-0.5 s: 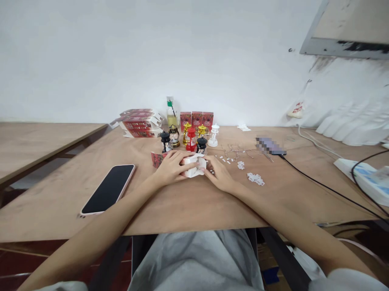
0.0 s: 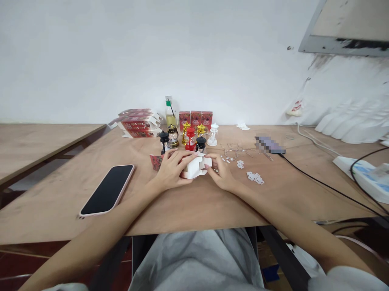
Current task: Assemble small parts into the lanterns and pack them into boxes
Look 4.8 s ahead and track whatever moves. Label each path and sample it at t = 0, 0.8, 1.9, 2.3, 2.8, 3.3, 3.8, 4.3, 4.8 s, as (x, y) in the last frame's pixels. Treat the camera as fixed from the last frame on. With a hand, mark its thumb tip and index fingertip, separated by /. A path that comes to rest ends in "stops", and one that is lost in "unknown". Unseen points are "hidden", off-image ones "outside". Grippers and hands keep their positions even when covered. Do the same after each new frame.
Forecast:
red printed cardboard box: (182, 165) (182, 166) (182, 170) (182, 172) (182, 172) (183, 172) (187, 173) (198, 163) (193, 164)
left hand: (194, 175)/(198, 154) (193, 175)/(199, 156) (194, 180)/(200, 165) (196, 184)/(202, 170) (196, 183)/(201, 170) (196, 185)/(203, 170) (201, 194)/(206, 182) (204, 197)/(220, 195) (197, 171)/(188, 148)
right hand: (206, 166)/(204, 159) (205, 165)/(205, 159) (204, 172)/(203, 168) (203, 175)/(207, 174) (201, 174)/(204, 173) (200, 175)/(203, 166) (209, 166)/(197, 165) (212, 168)/(202, 151) (194, 187)/(203, 150)

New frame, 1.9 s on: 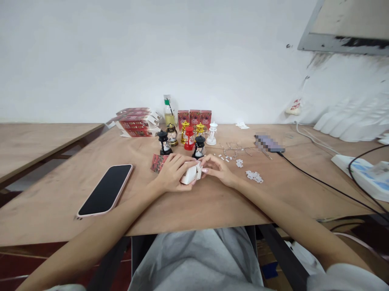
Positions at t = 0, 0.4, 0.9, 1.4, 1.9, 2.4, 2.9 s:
red printed cardboard box: (181, 170) (181, 171) (181, 171) (182, 172) (185, 173) (197, 163) (192, 163)
left hand: (193, 179)/(199, 164) (195, 183)/(201, 169) (195, 182)/(200, 169) (195, 184)/(202, 170) (200, 193)/(205, 181) (203, 196)/(219, 194) (196, 170)/(187, 147)
right hand: (203, 171)/(202, 167) (202, 175)/(206, 173) (200, 174)/(203, 172) (199, 175)/(202, 165) (208, 165)/(196, 164) (211, 167)/(201, 150) (193, 186)/(202, 149)

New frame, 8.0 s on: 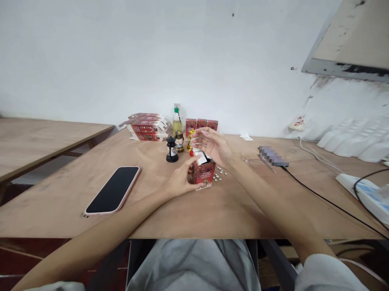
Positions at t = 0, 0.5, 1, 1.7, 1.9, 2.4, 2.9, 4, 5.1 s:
red printed cardboard box: (202, 171) (204, 171) (203, 168) (220, 143) (240, 112) (222, 130) stops
red mini lantern: (192, 150) (192, 150) (192, 150) (192, 150) (192, 150) (192, 150) (194, 145) (185, 159) (186, 159)
left hand: (204, 185)/(199, 157) (204, 184)/(200, 155) (204, 182)/(187, 148) (205, 188)/(202, 174) (205, 188)/(204, 176) (205, 188)/(205, 178) (205, 187)/(205, 178) (195, 163)/(192, 155) (195, 163)/(189, 157)
right hand: (203, 132)/(199, 132) (210, 131)/(211, 128) (204, 151)/(207, 150) (217, 149)/(222, 124) (236, 122)/(249, 104) (222, 132)/(227, 122) (189, 132)/(194, 132) (206, 171)/(211, 170) (213, 156)/(210, 159)

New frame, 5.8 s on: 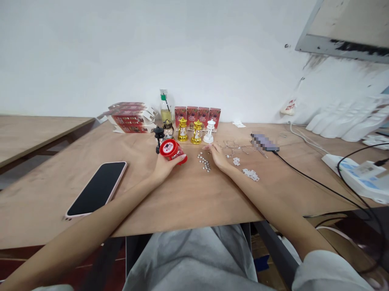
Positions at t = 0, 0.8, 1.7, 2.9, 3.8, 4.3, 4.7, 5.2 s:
red mini lantern: (173, 151) (176, 154) (183, 161) (182, 159) (183, 160) (182, 158) (181, 157) (185, 160)
silver button battery: hidden hidden (199, 152) (198, 150) (194, 153) (195, 151) (194, 150) (188, 157)
left hand: (186, 156)/(181, 149) (190, 161)/(184, 152) (189, 168)/(188, 152) (186, 165)/(182, 153) (185, 165)/(183, 153) (186, 164)/(182, 151) (186, 164)/(179, 145) (187, 168)/(184, 149)
right hand: (209, 143)/(205, 149) (202, 154)/(200, 152) (200, 152)/(200, 149) (196, 150)/(195, 148) (191, 155)/(193, 154) (194, 153)/(197, 150) (195, 153)/(194, 151) (191, 158)/(190, 157)

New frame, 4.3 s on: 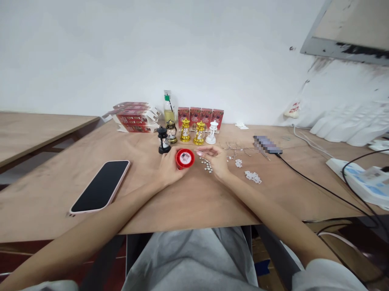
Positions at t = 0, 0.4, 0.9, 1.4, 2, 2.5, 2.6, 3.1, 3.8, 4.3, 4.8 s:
silver button battery: (198, 151) (197, 150) (191, 158) hidden hidden hidden hidden hidden hidden hidden hidden
silver button battery: hidden hidden hidden hidden hidden hidden (200, 156) (205, 146) (199, 148) (191, 156) (190, 156)
right hand: (197, 153)/(199, 150) (197, 153)/(197, 152) (194, 159)/(192, 157) (205, 148)/(206, 149) (200, 154)/(204, 155) (197, 156)/(201, 157) (197, 156)/(201, 157) (203, 144)/(206, 147) (197, 148)/(196, 147) (191, 156)/(194, 157) (192, 154)/(195, 157)

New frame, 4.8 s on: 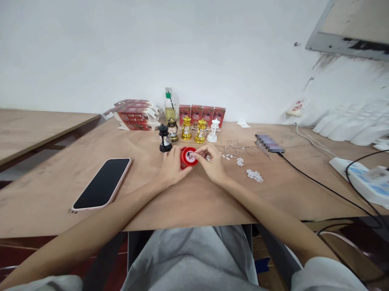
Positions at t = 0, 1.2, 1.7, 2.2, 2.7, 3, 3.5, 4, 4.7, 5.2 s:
silver button battery: hidden hidden hidden hidden (207, 166) (204, 157) (207, 148) (204, 146) (194, 153) (194, 155)
right hand: (193, 152)/(196, 155) (213, 169)/(214, 165) (209, 170)/(210, 166) (208, 170)/(210, 168) (207, 167)/(208, 167) (202, 157)/(207, 157) (209, 146)/(216, 149) (202, 148)/(203, 147) (195, 154)/(193, 156) (193, 157)/(196, 156)

